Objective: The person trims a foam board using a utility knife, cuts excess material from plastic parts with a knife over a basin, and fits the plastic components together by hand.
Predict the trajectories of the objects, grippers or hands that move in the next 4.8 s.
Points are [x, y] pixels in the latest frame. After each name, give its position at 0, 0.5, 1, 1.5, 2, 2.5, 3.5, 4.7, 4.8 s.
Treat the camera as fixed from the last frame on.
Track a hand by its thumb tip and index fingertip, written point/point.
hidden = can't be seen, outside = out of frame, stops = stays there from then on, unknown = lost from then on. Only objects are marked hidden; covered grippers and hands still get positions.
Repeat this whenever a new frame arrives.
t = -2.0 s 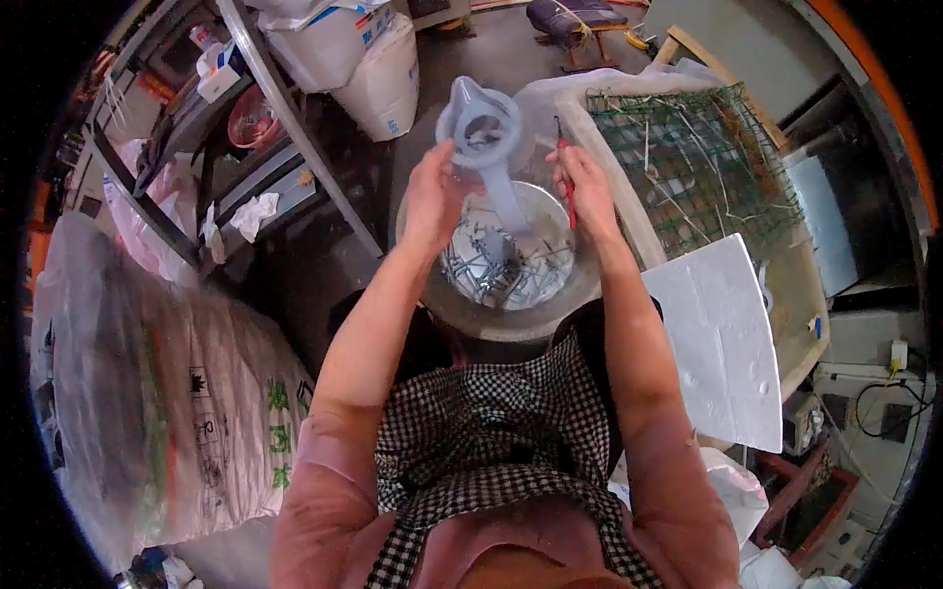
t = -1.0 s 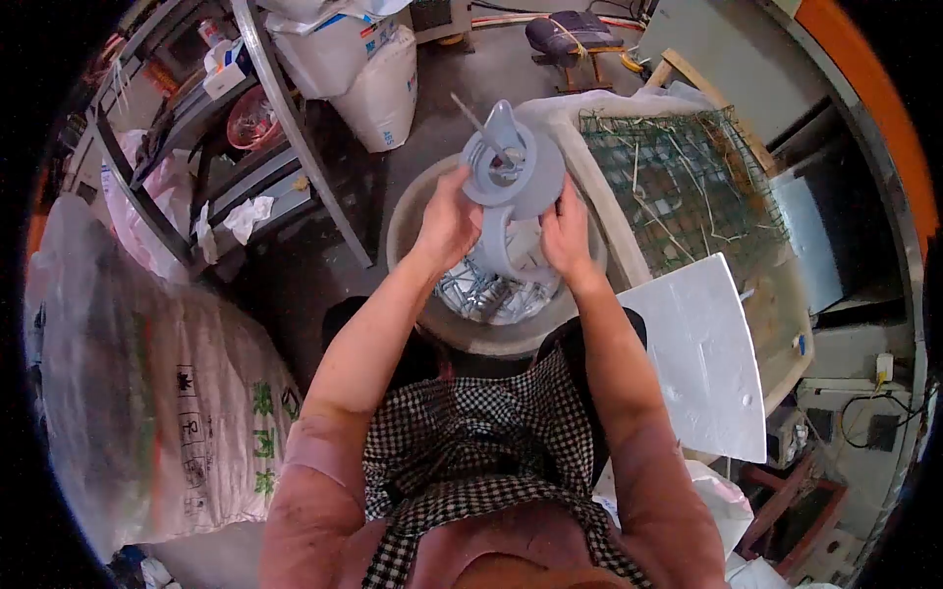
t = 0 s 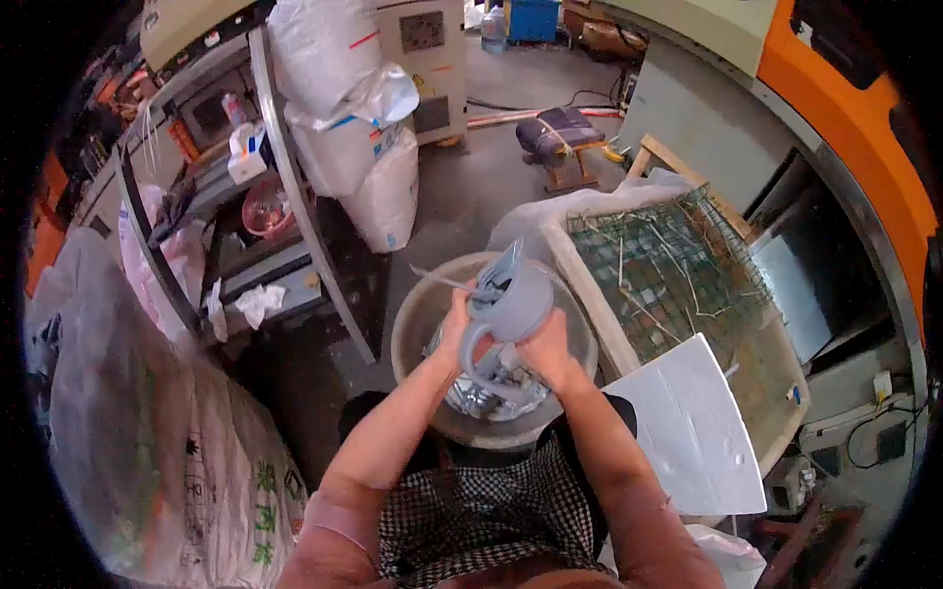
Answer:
grey plastic jug top with handle: [510, 300] [513, 295] [528, 295] [532, 299] [528, 307] [500, 296] hidden hidden hidden
red-handled cutters: hidden hidden hidden hidden hidden hidden [488, 345] [706, 468] [708, 467]
white foam board: [693, 430] [693, 430] [693, 430] [693, 430] [693, 430] [693, 430] [693, 430] [676, 447] [675, 445]
left hand: [465, 284]/[493, 282] [473, 276]/[502, 282] [497, 291]/[495, 278] [490, 280]/[503, 282] [494, 290]/[496, 282] [476, 293]/[467, 290] [507, 385]/[506, 326] [694, 458]/[704, 450] [695, 459]/[707, 450]
right hand: [508, 325]/[513, 311] [512, 322]/[516, 316] [517, 323]/[514, 306] [530, 314]/[531, 301] [530, 323]/[531, 334] [544, 335]/[554, 337] [494, 320]/[482, 304] [722, 487]/[723, 488] [730, 483]/[733, 481]

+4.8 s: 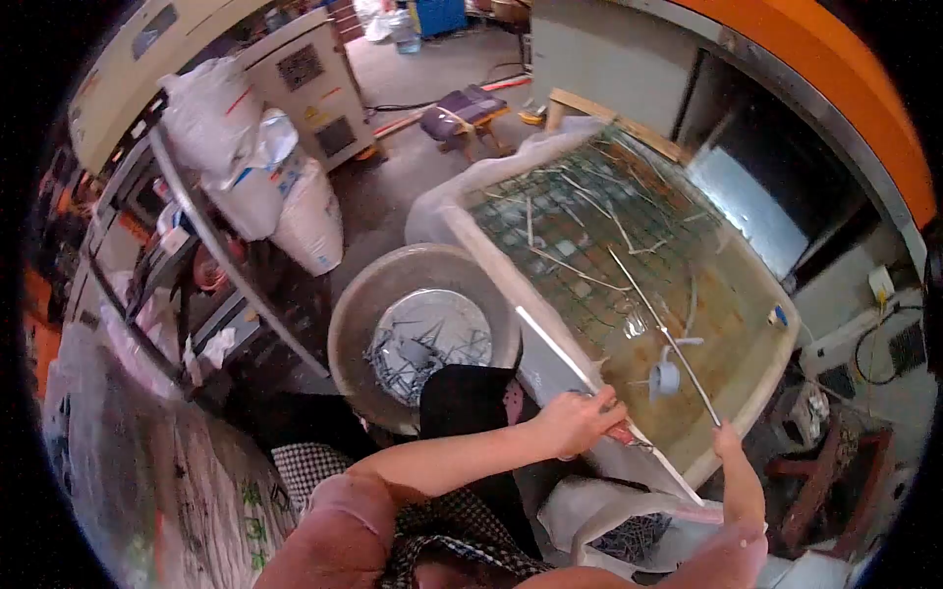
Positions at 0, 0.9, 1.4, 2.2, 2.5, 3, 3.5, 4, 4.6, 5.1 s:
red-handled cutters: [625, 436] [603, 422] [602, 420] [610, 425] [612, 424] [613, 423] [612, 424] [609, 424] stops
long metal rod: [666, 339] [779, 536] [757, 514] [709, 379] [692, 356] [691, 384] [665, 362] [672, 373] [685, 377] [698, 388]
left hand: [605, 427]/[618, 414] [591, 417]/[607, 406] [588, 416]/[606, 404] [604, 417]/[609, 405] stops
right hand: [717, 432]/[721, 428] [806, 568]/[810, 570] [779, 532]/[781, 534] [727, 398]/[731, 403] [711, 374]/[714, 379] [718, 404]/[719, 410] [681, 375]/[685, 381] [691, 391]/[692, 394] [700, 394]/[704, 398] [711, 401]/[714, 407]

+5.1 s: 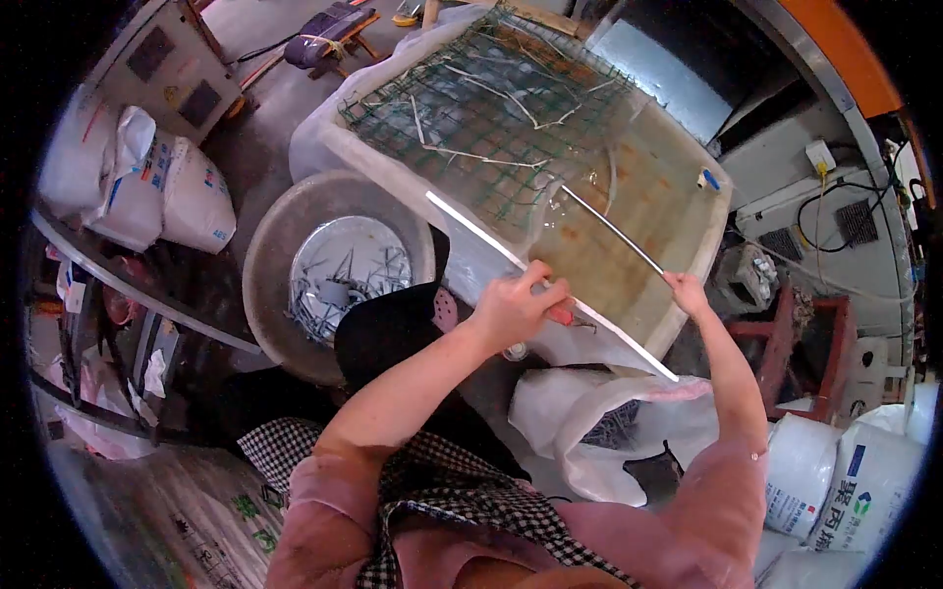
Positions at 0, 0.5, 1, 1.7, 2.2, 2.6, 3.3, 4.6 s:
red-handled cutters: [563, 315] [564, 315] [561, 305] [580, 270] [386, 325] [258, 363] hidden hidden
long metal rod: [648, 261] [622, 209] [736, 286] [590, 215] [548, 208] stops
left hand: [563, 308]/[563, 292] [558, 306]/[564, 290] [549, 301]/[567, 286] [566, 279]/[583, 254] [407, 262]/[414, 228] [256, 366]/[260, 368] [371, 378]/[367, 374] unknown
right hand: [660, 271]/[664, 277] [637, 222]/[640, 227] [755, 305]/[759, 305] [674, 327]/[678, 318] [649, 306]/[665, 255] [587, 292]/[589, 242] [311, 376]/[303, 361] [295, 311]/[301, 282]

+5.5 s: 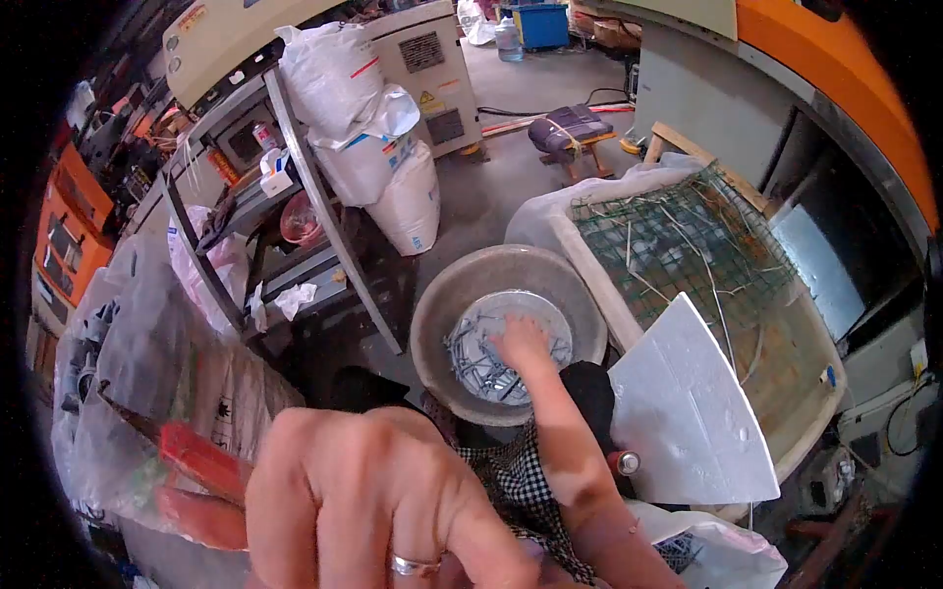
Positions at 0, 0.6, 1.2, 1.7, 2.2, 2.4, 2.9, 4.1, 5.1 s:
red-handled cutters: [199, 474] [226, 483] [439, 289] [461, 357] [471, 385] [429, 330] [318, 299] stops
left hand: [195, 513]/[298, 543] [202, 543]/[319, 572] [439, 288]/[449, 337] [498, 429]/[488, 435] [480, 386]/[480, 391] [434, 336]/[438, 343] [320, 306]/[319, 310] [346, 398]/[345, 404] [359, 464]/[354, 465]
right hand: [492, 339]/[508, 319] [493, 339]/[508, 319] [500, 337]/[514, 318] [495, 338]/[511, 318] [493, 344]/[509, 324] [494, 345]/[511, 323] [479, 349]/[491, 324] [456, 353]/[474, 337] [467, 362]/[480, 345]

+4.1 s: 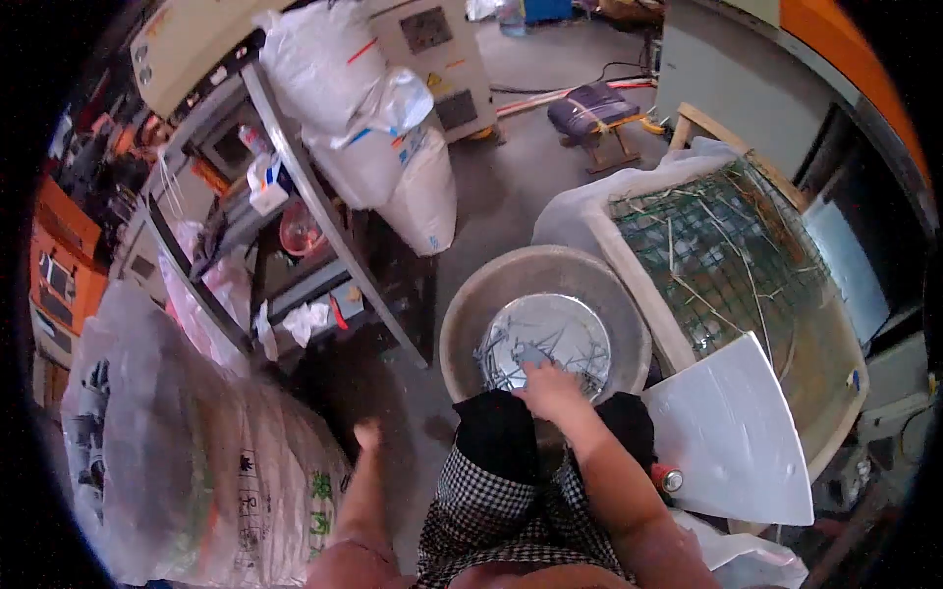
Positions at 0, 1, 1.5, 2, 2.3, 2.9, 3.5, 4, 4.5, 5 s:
left hand: [377, 423]/[376, 429] [400, 494]/[394, 493] [412, 491]/[403, 491] [390, 358]/[380, 338] [677, 26]/[668, 13] [750, 19]/outside outside outside [716, 3]/outside outside
right hand: [516, 392]/[532, 369] [529, 402]/[539, 380] [527, 405]/[539, 386] [535, 403]/[544, 381] [541, 397]/[552, 380] [549, 396]/[558, 374] [551, 393]/[560, 371] [549, 391]/[559, 369] [542, 395]/[552, 374] [539, 391]/[549, 375]

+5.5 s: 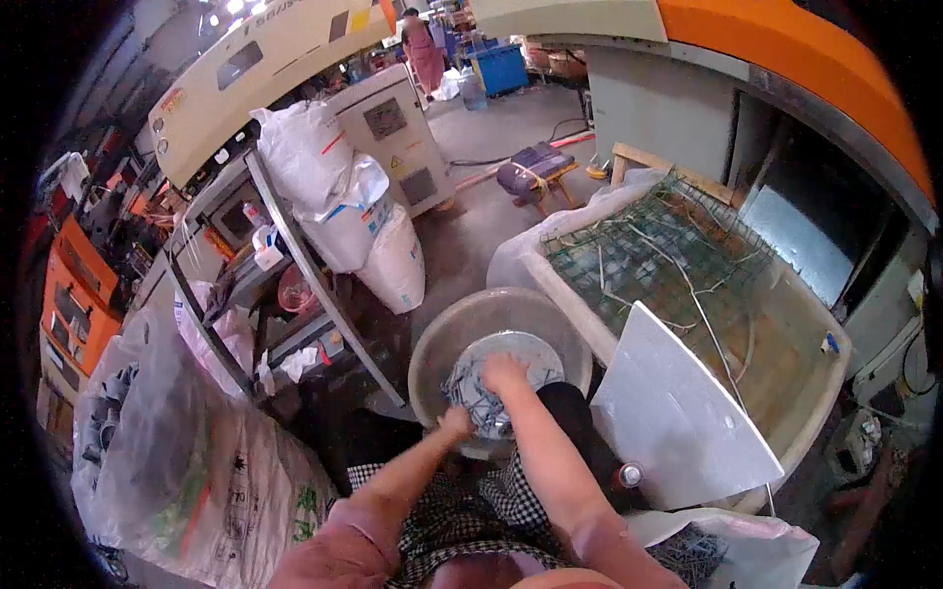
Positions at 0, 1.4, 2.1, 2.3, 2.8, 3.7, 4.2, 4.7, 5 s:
white foam board: [678, 417] [678, 417] [678, 419] [679, 427] [673, 429] [682, 433] [690, 441] stops
long metal rod: [722, 356] [722, 356] [722, 356] [722, 356] [735, 398] [865, 450] [842, 551] [838, 537] [833, 525]
grey plastic jug top with handle: hidden hidden [798, 362] [798, 362] [798, 362] [798, 362] [817, 424] [810, 419] [799, 413]
left hand: [475, 423]/[466, 414] [471, 23]/[464, 13] [625, 367]/[643, 320] [670, 424]/[712, 387] [669, 425]/[695, 390] [669, 435]/[687, 394] [663, 439]/[681, 396] [654, 439]/[673, 397] [652, 440]/[672, 397]
right hand: [485, 373]/[492, 364] [481, 362]/[487, 349] [708, 414]/[731, 372] [718, 436]/[728, 398] [756, 445]/[764, 443] [861, 513]/[867, 505] [840, 556]/[845, 552] [835, 537]/[839, 536] [830, 525]/[833, 523]

